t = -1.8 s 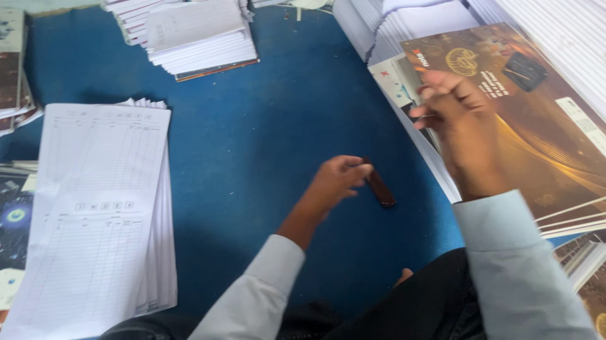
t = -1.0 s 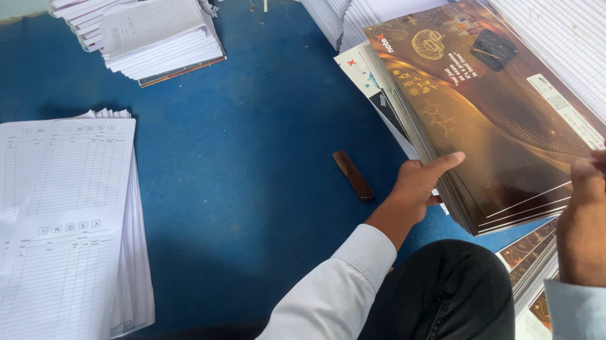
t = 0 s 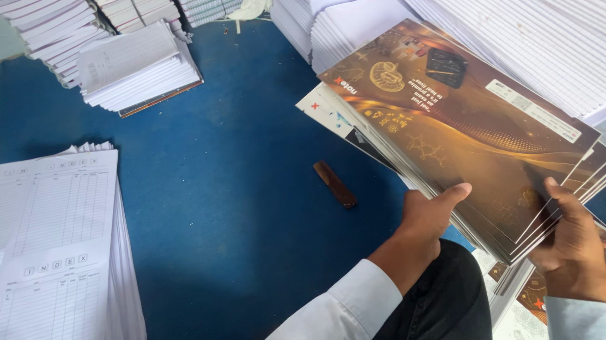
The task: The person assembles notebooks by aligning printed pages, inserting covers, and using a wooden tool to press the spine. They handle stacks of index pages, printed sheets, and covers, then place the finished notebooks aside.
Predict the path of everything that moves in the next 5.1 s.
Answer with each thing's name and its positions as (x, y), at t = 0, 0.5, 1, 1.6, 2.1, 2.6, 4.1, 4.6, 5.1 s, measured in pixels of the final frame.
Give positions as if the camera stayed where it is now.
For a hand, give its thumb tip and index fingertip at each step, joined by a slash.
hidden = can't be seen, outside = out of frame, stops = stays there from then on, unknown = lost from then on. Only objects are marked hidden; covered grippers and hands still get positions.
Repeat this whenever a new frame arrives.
stack of printed notebook covers: (459, 137) (466, 141) (466, 135) (458, 136) (448, 156) (355, 170) (201, 183) (174, 184) (182, 182)
left hand: (467, 186)/(430, 199) (318, 139)/(353, 156) (324, 65)/(318, 92) (351, 76)/(345, 87) (330, 109)/(334, 119) (240, 162)/(251, 162) (131, 245)/(130, 220) (82, 246)/(66, 193) (8, 166)/(56, 170)
right hand: (548, 184)/(535, 176) (542, 189)/(530, 185) (555, 193)/(544, 186) (553, 195)/(541, 193) (559, 196)/(537, 201) (468, 157)/(449, 166) (312, 167)/(304, 145) (316, 158)/(306, 132) (304, 156)/(307, 133)

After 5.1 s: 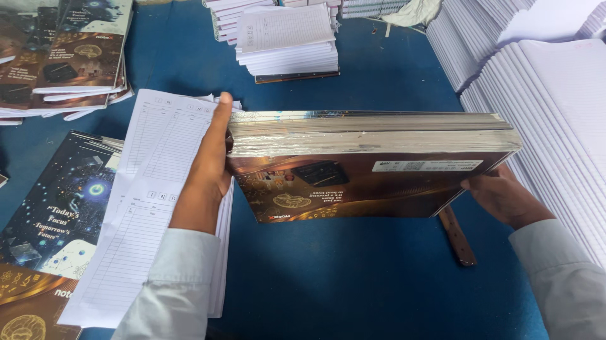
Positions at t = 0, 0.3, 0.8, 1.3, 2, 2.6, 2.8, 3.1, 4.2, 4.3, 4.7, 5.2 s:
stack of printed notebook covers: (369, 165) (365, 168) (372, 164) (375, 163) (369, 160) (368, 162) (366, 161) (365, 162) (342, 150) (341, 157) (341, 181) (340, 197)
left hand: (223, 101)/(232, 114) (235, 121)/(250, 128) (213, 107)/(258, 115) (264, 171)/(237, 114) (262, 167)/(248, 119) (274, 182)/(263, 125) (271, 185)/(267, 94) (269, 178)/(260, 135) (259, 162)/(257, 155) (262, 185)/(262, 178) (262, 225)/(270, 217) (264, 245)/(273, 236)
right hand: (464, 176)/(458, 151) (515, 150)/(467, 135) (555, 131)/(480, 118) (476, 174)/(482, 135) (466, 165)/(477, 119) (451, 171)/(457, 109) (456, 176)/(458, 104) (455, 179)/(458, 137) (417, 168)/(421, 146) (415, 189)/(417, 167) (416, 217)/(414, 202) (417, 236)/(415, 221)

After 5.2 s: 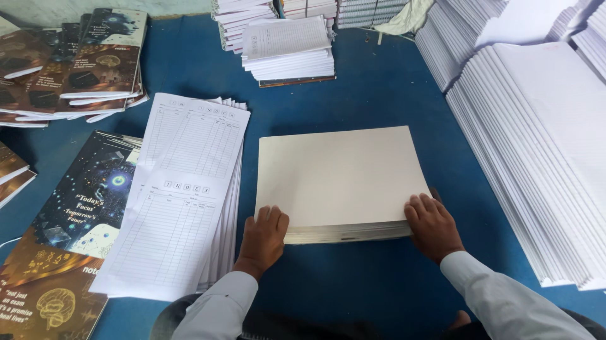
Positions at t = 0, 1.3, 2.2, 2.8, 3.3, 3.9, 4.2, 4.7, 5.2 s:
dark blue Today's Focus cover: hidden hidden (343, 178) (347, 178) (367, 177) (368, 178) (349, 161) (328, 167) (328, 173)
left hand: (272, 229)/(280, 220) (272, 236)/(281, 220) (285, 217)/(266, 198) (290, 216)/(275, 201) (290, 196)/(275, 185) (290, 191)/(290, 196) (296, 183)/(294, 189) (300, 182)/(301, 189) (297, 189)/(293, 195)
right hand: (411, 220)/(409, 205) (407, 253)/(407, 216) (399, 197)/(428, 192) (433, 187)/(444, 176) (453, 177)/(455, 171) (366, 167)/(375, 157) (329, 183)/(333, 166) (312, 189)/(306, 178) (329, 173)/(343, 143)

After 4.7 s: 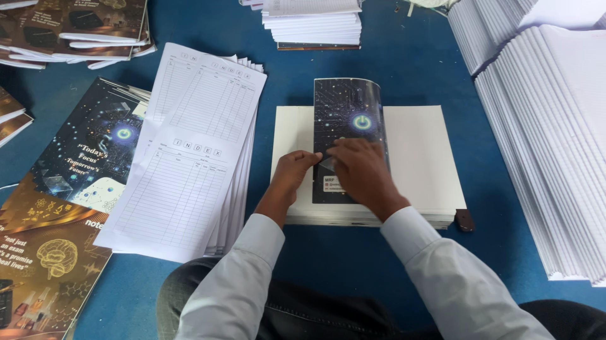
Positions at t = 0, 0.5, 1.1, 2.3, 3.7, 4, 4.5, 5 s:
wooden creasing tool: (464, 220) (464, 220) (464, 220) (464, 220) (464, 220) (468, 222) (478, 187) (418, 136)
dark blue Today's Focus cover: (350, 142) (348, 148) (342, 156) stops
left hand: (322, 154)/(321, 162) (317, 161)/(311, 167) (309, 166)/(298, 164) (306, 167)/(298, 163) (335, 183)/(324, 151) (334, 183)/(339, 143) stops
right hand: (336, 162)/(330, 150) (354, 147)/(369, 117) (339, 160)/(353, 130) (338, 162)/(354, 134) (451, 173)/(455, 177) (472, 211)/(484, 213) (487, 216)/(485, 202) (426, 153)/(423, 150)

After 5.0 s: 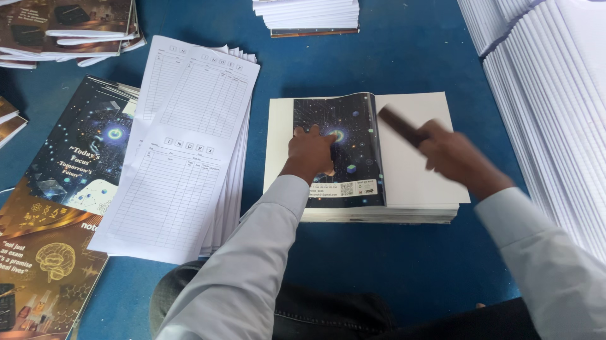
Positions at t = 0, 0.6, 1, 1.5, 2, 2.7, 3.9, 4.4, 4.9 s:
wooden creasing tool: (405, 130) (366, 171) (368, 175) (371, 150) (373, 156) (376, 137) (374, 147) (382, 195) (395, 233)
left hand: (330, 175)/(336, 137) (330, 174)/(336, 137) (326, 190)/(335, 134) (329, 187)/(333, 130) (335, 189)/(335, 131) (341, 194)/(345, 126) (341, 195)/(344, 128) (341, 194)/(345, 130) (341, 188)/(340, 138)
right hand: (424, 142)/(422, 139) (376, 175)/(365, 161) (373, 182)/(365, 165) (374, 159)/(369, 142) (376, 165)/(371, 148) (380, 147)/(376, 132) (376, 155)/(371, 140) (382, 201)/(373, 184) (397, 231)/(388, 230)

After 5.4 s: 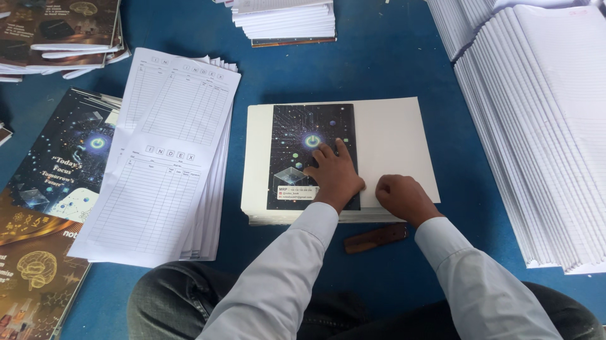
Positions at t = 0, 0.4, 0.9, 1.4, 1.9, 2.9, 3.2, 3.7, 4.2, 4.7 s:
dark blue Today's Focus cover: (313, 156) (297, 141) (230, 118) (169, 154) (155, 161) stops
dark blue Today's Focus cover: hidden (344, 153) (344, 153) (344, 153) (341, 153) (343, 151) (345, 148) (313, 134) (312, 137) (311, 144)
left hand: (365, 186)/(336, 139) (340, 154)/(334, 125) (198, 129)/(201, 108) (128, 171)/(122, 151) (142, 170)/(133, 150) (283, 160)/(282, 156) (283, 160)/(286, 161) (290, 144)/(291, 162) (286, 151)/(277, 155) (283, 158)/(268, 149)
right hand: (383, 190)/(380, 194) (382, 189)/(380, 192) (384, 186)/(383, 184) (412, 173)/(446, 166) (412, 174)/(439, 174) (429, 135)/(429, 139) (366, 128)/(364, 128) (298, 154)/(297, 150) (326, 133)/(342, 107) (318, 143)/(335, 115)

